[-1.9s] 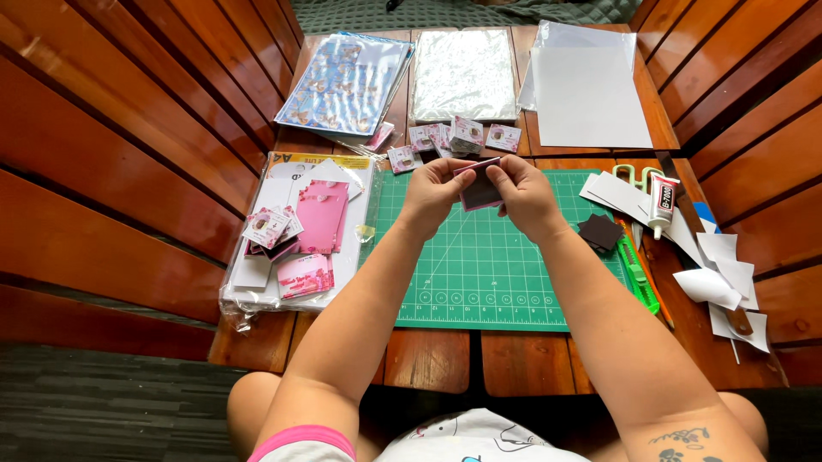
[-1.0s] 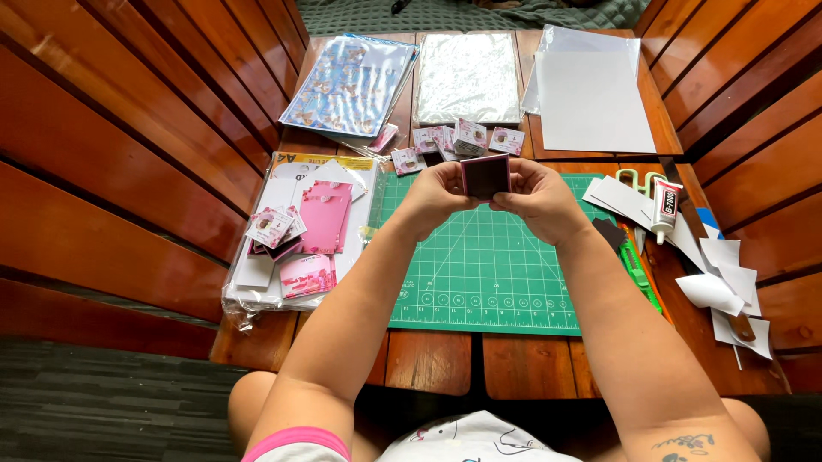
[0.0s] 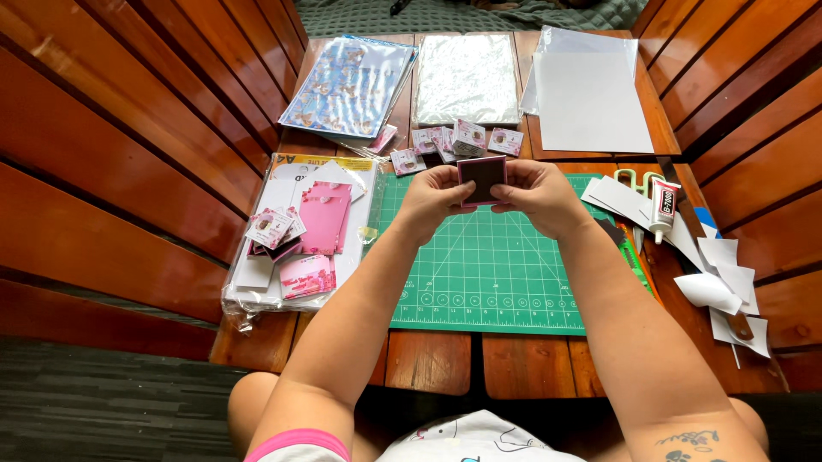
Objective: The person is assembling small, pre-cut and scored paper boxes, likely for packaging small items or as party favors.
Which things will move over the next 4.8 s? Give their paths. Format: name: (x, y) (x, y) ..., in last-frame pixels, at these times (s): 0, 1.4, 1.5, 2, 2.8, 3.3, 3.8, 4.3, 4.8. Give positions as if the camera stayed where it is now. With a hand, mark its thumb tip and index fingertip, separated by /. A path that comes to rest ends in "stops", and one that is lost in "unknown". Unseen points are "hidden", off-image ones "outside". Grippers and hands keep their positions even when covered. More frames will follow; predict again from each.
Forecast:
pink printed card with magnet back: (482, 180) (477, 192) (478, 194) (467, 204) (385, 204) (275, 224) (266, 225) stops
left hand: (478, 182)/(472, 179) (468, 185)/(473, 174) (469, 185)/(475, 174) (483, 198)/(476, 195) (400, 199)/(386, 190) (263, 209)/(252, 202) (357, 188)/(355, 183) (389, 199)/(375, 185) (435, 162)/(422, 127)
right hand: (489, 185)/(489, 172) (490, 214)/(480, 166) (486, 213)/(483, 161) (479, 222)/(470, 182) (473, 232)/(469, 190) (502, 241)/(505, 228) (502, 239)/(504, 232) (509, 239)/(509, 235) (508, 240)/(507, 238)

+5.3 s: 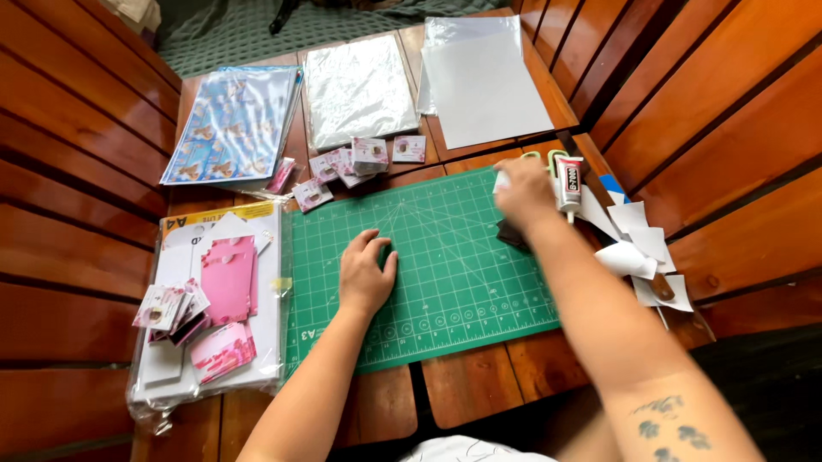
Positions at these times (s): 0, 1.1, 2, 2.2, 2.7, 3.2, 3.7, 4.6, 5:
dark magnet square: (511, 234) hidden (404, 255) (408, 260) (412, 260) (414, 259) (413, 260) (415, 258) (399, 274)
dark magnet square: hidden hidden hidden hidden hidden hidden hidden (342, 276) (300, 307)
left hand: (394, 255)/(388, 243) (392, 253)/(386, 247) (393, 260)/(386, 246) (395, 259)/(389, 254) (396, 258)/(395, 255) (407, 271)/(397, 241) (409, 268)/(400, 258) (365, 250)/(360, 246) (400, 261)/(402, 259)
right hand: (503, 186)/(499, 169) (524, 215)/(502, 184) (411, 255)/(412, 224) (405, 268)/(412, 231) (405, 272)/(423, 241) (407, 276)/(423, 241) (413, 280)/(424, 242) (405, 278)/(422, 236) (393, 291)/(399, 247)

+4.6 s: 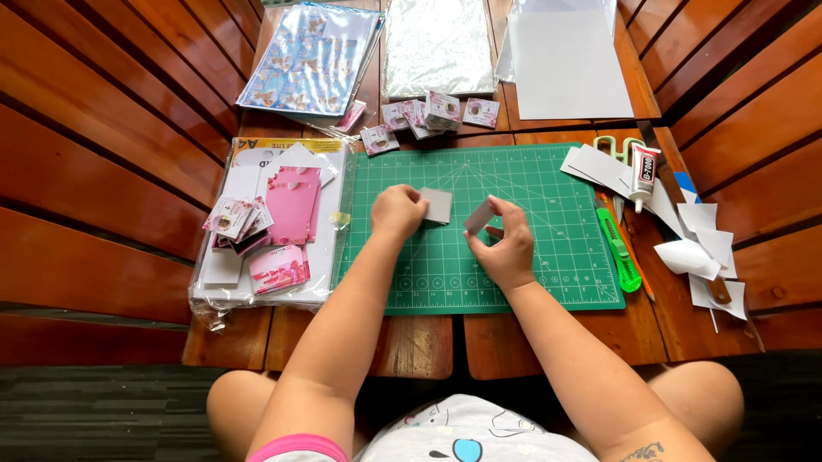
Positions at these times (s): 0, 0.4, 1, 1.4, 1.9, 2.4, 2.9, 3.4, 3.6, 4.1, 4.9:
dark magnet square: (480, 216) (463, 228) (475, 212) (475, 210) (475, 208) (473, 207) (466, 188) (461, 179) (460, 176) stops
left hand: (426, 203)/(420, 199) (465, 216)/(463, 217) (462, 213)/(463, 211) (465, 214)/(464, 209) (463, 213)/(464, 208) (462, 211)/(463, 206) (453, 195)/(453, 189) (445, 183)/(447, 178) (444, 180)/(446, 177) (445, 177)/(445, 175) (439, 175)/(441, 169)
right hand: (465, 235)/(491, 196) (453, 244)/(468, 202) (463, 227)/(472, 193) (465, 224)/(472, 191) (465, 222)/(470, 189) (464, 221)/(468, 187) (460, 202)/(458, 167) (454, 193)/(450, 156) (453, 191)/(448, 154) (454, 186)/(449, 154) (451, 183)/(445, 154)

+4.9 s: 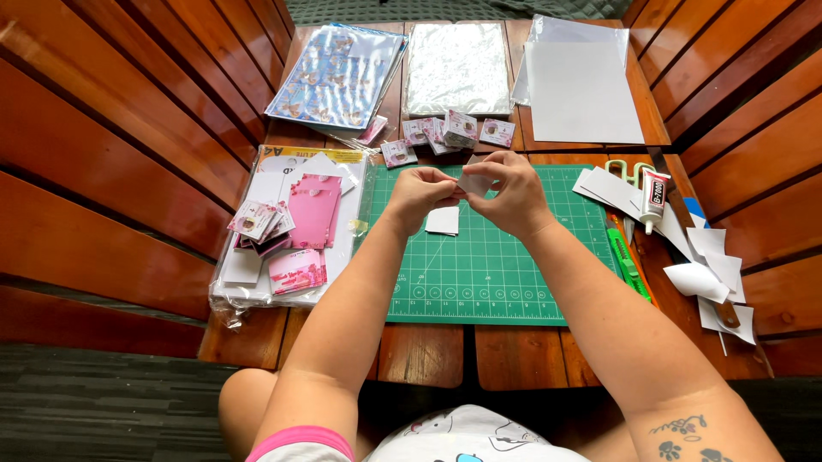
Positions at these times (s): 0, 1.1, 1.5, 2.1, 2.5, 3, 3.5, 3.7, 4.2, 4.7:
dark magnet square: (477, 184) (492, 184) (510, 202) (521, 204) stops
dark magnet square: (443, 221) (443, 221) (443, 221) (443, 221) (443, 221) (438, 217) (445, 208) (450, 202) (464, 181) (470, 176)
white backing paper square: hidden (503, 177) (685, 215) (724, 248) (716, 243) (706, 236) stops
left hand: (457, 188)/(459, 183) (479, 187)/(476, 189) (487, 202)/(487, 206) (491, 194)/(503, 197) (500, 185)/(505, 171) (422, 200)/(423, 196) (434, 203)/(437, 200) (434, 206)/(435, 195) (454, 180)/(455, 178) (459, 177)/(459, 175)
right hand: (469, 196)/(465, 168) (509, 173)/(512, 170) (689, 205)/(692, 203) (745, 223)/(709, 214) (614, 215)/(599, 209) (444, 236)/(435, 210) (446, 222)/(437, 196) (448, 215)/(441, 189) (454, 191)/(457, 165) (461, 188)/(462, 162)

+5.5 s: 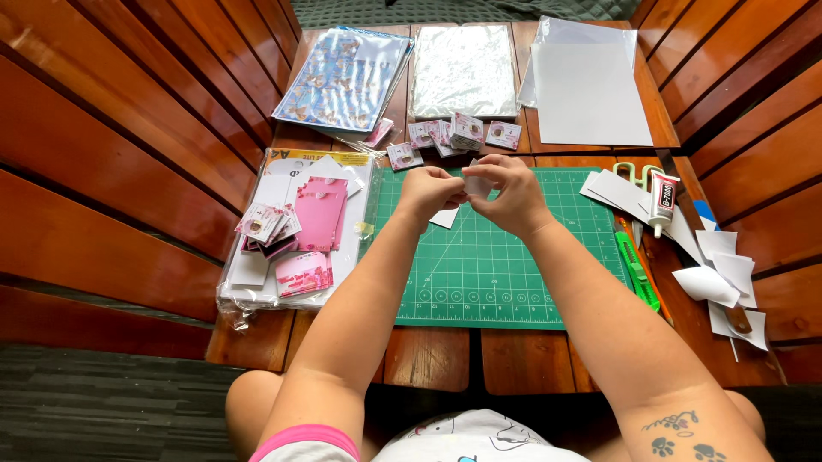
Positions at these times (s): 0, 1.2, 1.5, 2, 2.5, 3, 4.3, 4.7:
dark magnet square: (477, 185) (500, 182) (491, 185) (488, 188) (481, 193) stops
dark magnet square: (444, 217) (444, 217) (444, 217) (444, 217) (453, 214) (443, 214) (484, 165) (488, 164)
white backing paper square: hidden (647, 179) (757, 227) (733, 264) stops
left hand: (464, 186)/(460, 187) (482, 190)/(476, 192) (461, 192)/(462, 193) (446, 189)/(462, 182) (463, 222)/(430, 194) (447, 204)/(442, 200) (470, 169)/(471, 165) (473, 169)/(473, 166)
right hand: (467, 198)/(464, 171) (666, 173)/(659, 173) (783, 236)/(776, 240) (781, 267)/(746, 252) (674, 212)/(670, 202) (460, 228)/(457, 187) (470, 186)/(483, 135) (474, 186)/(487, 136)

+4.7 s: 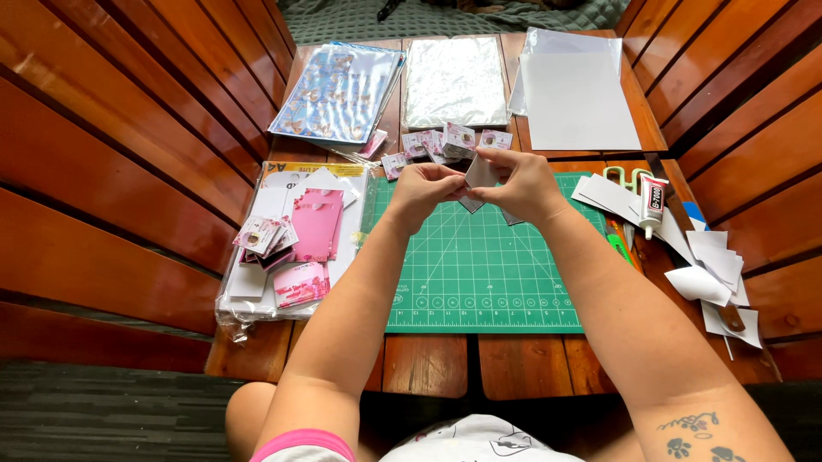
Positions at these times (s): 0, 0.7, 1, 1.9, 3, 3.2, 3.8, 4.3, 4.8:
dark magnet square: (480, 173) (480, 175) (479, 176) (477, 177) (479, 179) (479, 178) (468, 186) (439, 208) (436, 208)
white backing paper square: hidden hidden hidden hidden hidden hidden (499, 174) (755, 242) (731, 281)
left hand: (466, 178)/(466, 175) (465, 182)/(466, 177) (462, 184)/(462, 181) (461, 186)/(462, 181) (462, 188)/(457, 189) (461, 187)/(458, 188) (449, 193)/(448, 193) (422, 213)/(419, 207) (415, 204)/(420, 206)
right hand: (468, 194)/(478, 146) (468, 197)/(478, 149) (467, 196)/(475, 147) (466, 201)/(474, 154) (469, 201)/(480, 159) (469, 201)/(479, 173) (516, 165)/(518, 168) (786, 241)/(774, 240) (754, 283)/(725, 269)

